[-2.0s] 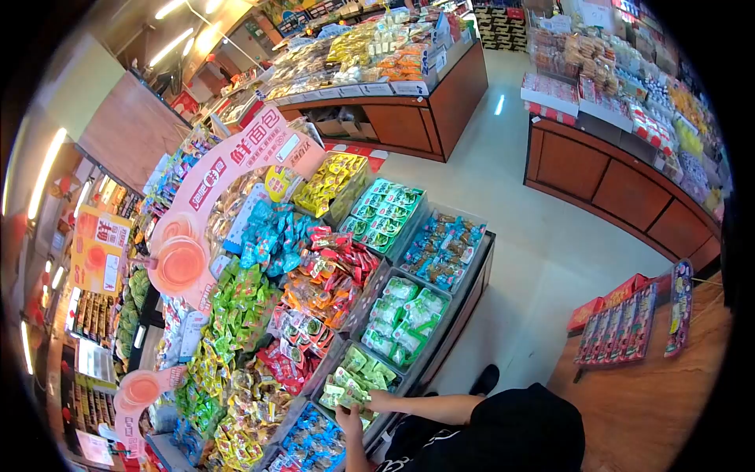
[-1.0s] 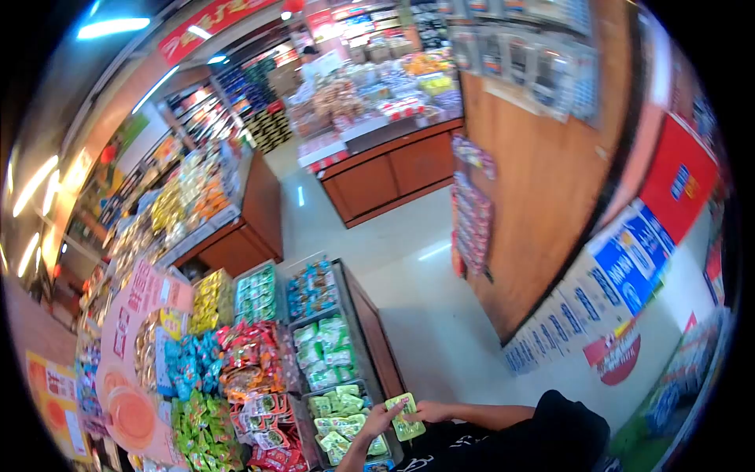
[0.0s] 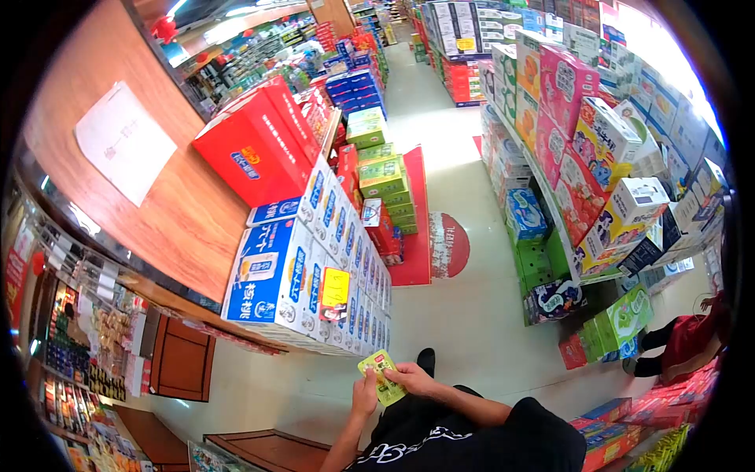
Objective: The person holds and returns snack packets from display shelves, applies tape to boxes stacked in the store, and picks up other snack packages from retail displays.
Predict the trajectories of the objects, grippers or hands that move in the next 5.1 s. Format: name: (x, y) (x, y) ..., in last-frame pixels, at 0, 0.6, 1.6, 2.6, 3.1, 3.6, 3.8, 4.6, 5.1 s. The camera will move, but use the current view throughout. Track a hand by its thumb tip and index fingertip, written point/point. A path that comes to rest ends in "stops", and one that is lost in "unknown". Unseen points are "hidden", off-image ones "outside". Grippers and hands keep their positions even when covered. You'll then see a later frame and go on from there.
light green snack packet: (382, 376) (371, 371) outside hidden hidden hidden hidden hidden hidden
left hand: (368, 369)/(383, 379) (364, 371)/(371, 382) outside outside (163, 415)/(167, 419) (133, 349)/(135, 350) (140, 343)/(142, 345) (134, 345)/(136, 350) (141, 391)/(144, 396)
right hand: (386, 372)/(379, 380) (376, 370)/(376, 376) outside (187, 422)/(191, 420) (147, 350)/(150, 345) (153, 317)/(157, 311) (159, 313)/(165, 307) (149, 322)/(152, 321) (140, 367)/(143, 367)

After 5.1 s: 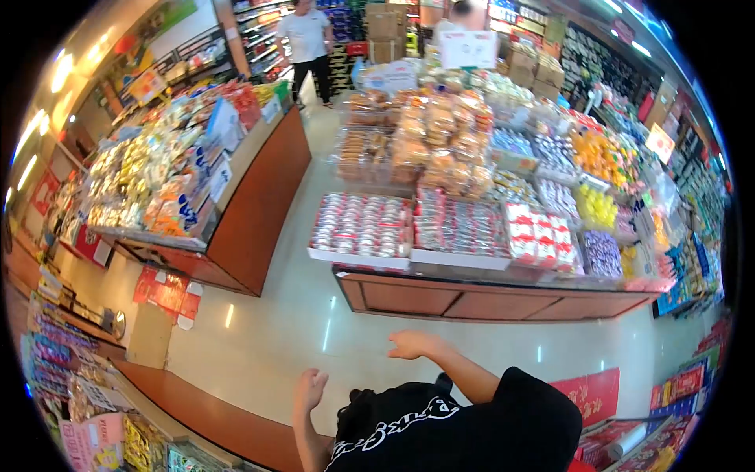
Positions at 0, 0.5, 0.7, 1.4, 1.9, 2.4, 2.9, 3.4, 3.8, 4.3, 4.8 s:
left hand: (324, 376)/(316, 371) (249, 360)/(244, 356) (242, 353)/(240, 350) (213, 255)/(212, 257) (234, 181)/(234, 184) (263, 146)/(262, 149) (283, 107)/(282, 109) (298, 82)/(299, 85) (310, 68)/(310, 71) (310, 61)/(309, 64) (283, 63)/(282, 66)
right hand: (389, 356)/(391, 341) (306, 359)/(311, 346) (276, 336)/(281, 324) (241, 244)/(250, 241) (256, 183)/(266, 182) (286, 141)/(294, 142) (297, 105)/(302, 105) (314, 85)/(320, 86) (323, 75)/(327, 76) (318, 67)/(321, 68) (295, 67)/(297, 69)

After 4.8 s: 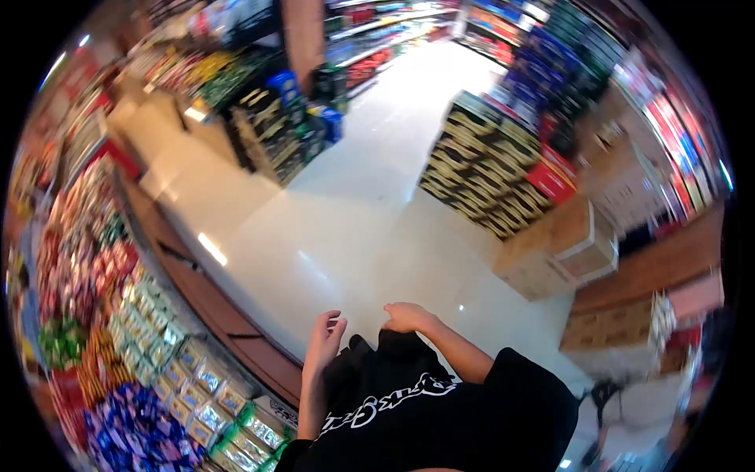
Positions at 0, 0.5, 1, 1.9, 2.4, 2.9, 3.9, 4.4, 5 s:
left hand: (344, 321)/(337, 314) (254, 273)/(250, 277) (204, 253)/(198, 263) (150, 274)/(153, 282) (137, 279)/(144, 283) (156, 327)/(161, 327) (216, 398)/(228, 406) (271, 426)/(282, 443) (281, 428)/(283, 437)
right hand: (384, 327)/(389, 314) (282, 265)/(282, 256) (222, 216)/(219, 215) (145, 267)/(145, 268) (127, 281)/(129, 283) (121, 308)/(124, 310) (180, 378)/(184, 383) (243, 414)/(240, 411) (252, 411)/(251, 405)

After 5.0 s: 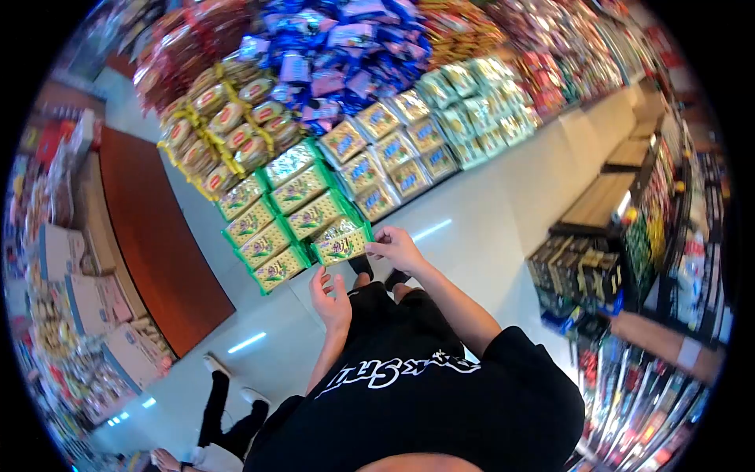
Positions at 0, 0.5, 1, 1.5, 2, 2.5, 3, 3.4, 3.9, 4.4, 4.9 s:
green-edged cracker pack: (341, 244) (341, 234) (337, 236) (390, 263) (515, 393) (501, 447) (511, 468) (520, 466) (523, 461) (522, 458) hidden
left hand: (339, 278)/(323, 268) (342, 266)/(320, 257) (334, 261)/(328, 252) (375, 272)/(381, 272) (518, 383)/(508, 381) (512, 442)/(505, 438) (522, 468)/(519, 463) (527, 463)/(527, 457) (529, 457)/(529, 453) (534, 438)/(534, 432) (528, 420)/(523, 416)
right hand: (368, 245)/(374, 243) (363, 239)/(369, 237) (360, 235)/(362, 214) (414, 268)/(416, 252) (511, 406)/(513, 400) (492, 457)/(489, 455) outside (511, 471)/(508, 470) (516, 466)/(513, 466) (517, 466)/(511, 466) (553, 438)/(547, 437)

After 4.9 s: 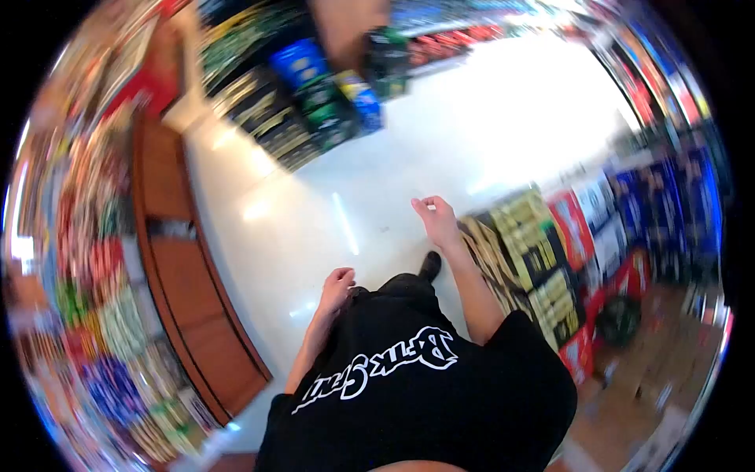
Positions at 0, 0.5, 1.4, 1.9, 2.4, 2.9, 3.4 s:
green-edged cracker pack: (178, 409) (178, 409) (178, 409) (178, 409) (180, 411) (167, 397) (181, 335)
left hand: (351, 271)/(353, 271) (251, 344)/(256, 340) (190, 394)/(196, 395) (172, 418)/(175, 422) (165, 422)/(167, 425) (160, 416)/(162, 414) (157, 352)/(166, 352)
right hand: (414, 201)/(424, 207) (224, 318)/(230, 306) (159, 373)/(161, 366) (163, 407)/(164, 401) (163, 409)/(165, 404) (153, 393)/(155, 391) (179, 334)/(182, 332)

